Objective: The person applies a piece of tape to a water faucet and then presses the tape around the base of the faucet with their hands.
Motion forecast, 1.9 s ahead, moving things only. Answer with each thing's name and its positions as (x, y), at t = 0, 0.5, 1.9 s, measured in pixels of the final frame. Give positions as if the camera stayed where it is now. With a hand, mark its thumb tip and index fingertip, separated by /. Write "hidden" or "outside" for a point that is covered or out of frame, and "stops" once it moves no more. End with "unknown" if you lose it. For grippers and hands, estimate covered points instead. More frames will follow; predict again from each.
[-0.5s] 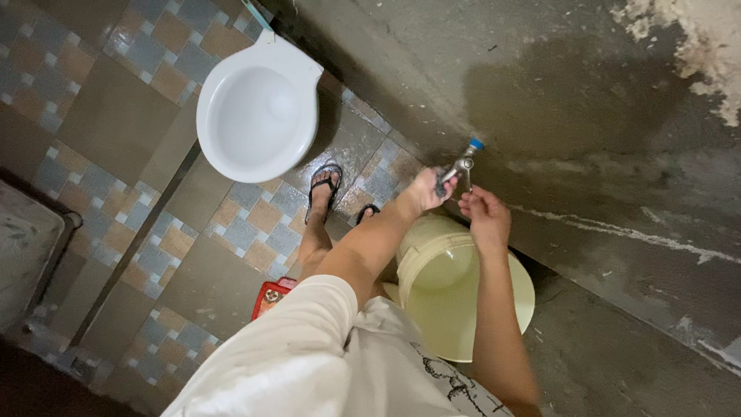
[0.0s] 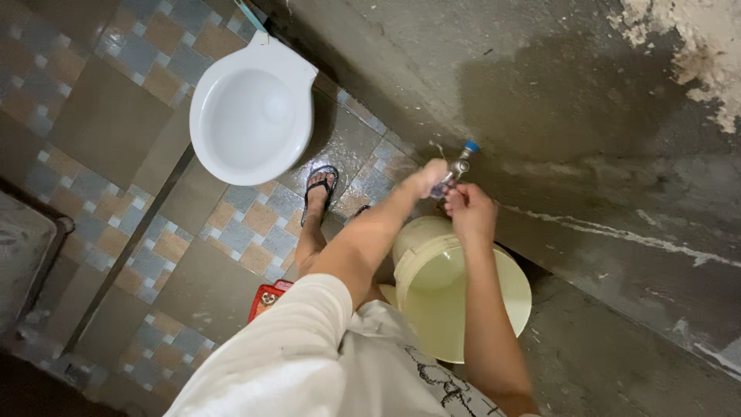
small grey scrubbing pad: (439, 189) (433, 195) (325, 339)
left hand: (453, 164)/(456, 171) (427, 184)/(428, 185) (316, 348)/(319, 332)
right hand: (452, 192)/(452, 190) (433, 208)/(437, 192) (321, 360)/(329, 345)

